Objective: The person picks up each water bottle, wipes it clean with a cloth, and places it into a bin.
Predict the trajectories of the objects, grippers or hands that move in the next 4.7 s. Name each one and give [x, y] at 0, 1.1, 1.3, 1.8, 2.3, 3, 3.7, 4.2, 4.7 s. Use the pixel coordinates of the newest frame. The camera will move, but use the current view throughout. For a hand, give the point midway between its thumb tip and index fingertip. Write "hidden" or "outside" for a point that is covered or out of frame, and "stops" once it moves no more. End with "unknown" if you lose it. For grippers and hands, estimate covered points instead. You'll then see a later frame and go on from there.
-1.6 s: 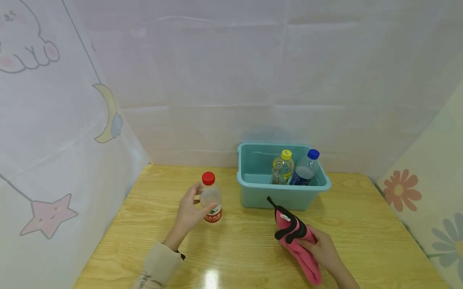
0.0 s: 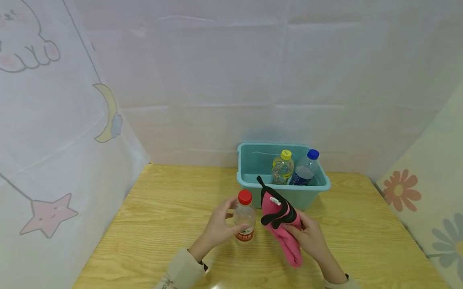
pink cloth with black trim: [281, 223] [274, 226] [273, 226] [271, 233] [268, 243] [272, 245] [281, 228] [276, 226] [272, 227]
right hand: [289, 220] [274, 210] [274, 211] [273, 218] [269, 226] [273, 228] [287, 216] [280, 212] [275, 212]

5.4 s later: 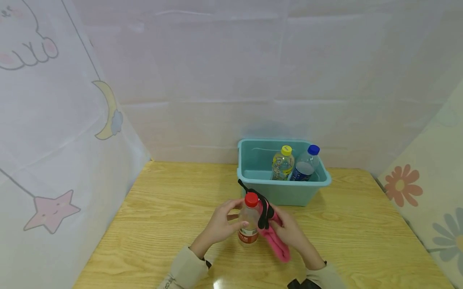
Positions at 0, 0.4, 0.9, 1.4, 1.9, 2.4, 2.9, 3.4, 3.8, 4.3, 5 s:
pink cloth with black trim: [270, 228] [269, 236] [269, 241] [271, 237] [276, 223] [274, 217] [274, 221] [273, 228] [271, 234] [270, 240] [274, 234]
right hand: [272, 213] [270, 218] [269, 224] [274, 222] [284, 211] [280, 205] [275, 207] [274, 212] [271, 217] [270, 223] [276, 220]

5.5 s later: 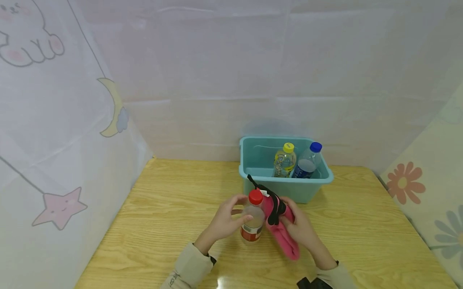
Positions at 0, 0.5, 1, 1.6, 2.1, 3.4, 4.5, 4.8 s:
pink cloth with black trim: [279, 223] [279, 218] [277, 221] [276, 230] [273, 238] [281, 227] [280, 220] [279, 222]
right hand: [284, 209] [283, 204] [278, 205] [275, 211] [275, 219] [284, 213] [277, 203] [277, 204]

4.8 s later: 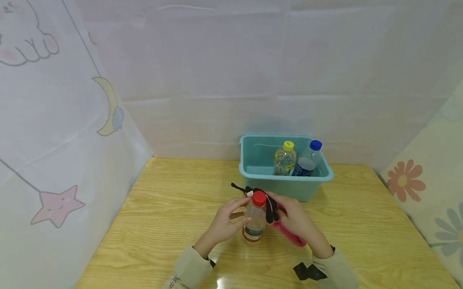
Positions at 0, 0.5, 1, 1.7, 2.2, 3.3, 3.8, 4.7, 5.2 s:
clear water bottle with red cap: [255, 218] [255, 219] [256, 218] [255, 218] [255, 217] [255, 218] [256, 216] [254, 179] [258, 151]
pink cloth with black trim: [279, 220] [276, 227] [274, 237] [296, 232] [294, 239] stops
left hand: [256, 211] [257, 212] [258, 212] [256, 211] [256, 211] [255, 211] [256, 210] [250, 171] [251, 142]
right hand: [276, 203] [276, 209] [275, 218] [301, 219] [295, 231] [329, 194] [338, 179] [327, 175] [326, 175]

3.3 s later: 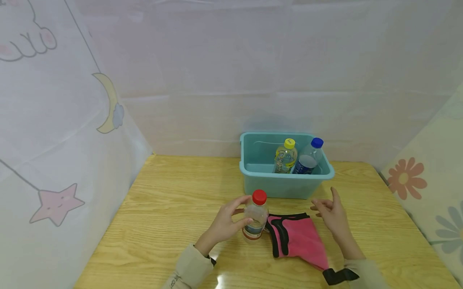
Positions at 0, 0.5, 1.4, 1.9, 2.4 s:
clear water bottle with red cap: [256, 216] [257, 215] [255, 177] [259, 150] [262, 134]
left hand: [257, 210] [257, 209] [251, 169] [253, 140] [260, 124]
right hand: [330, 192] [340, 177] [328, 173] stops

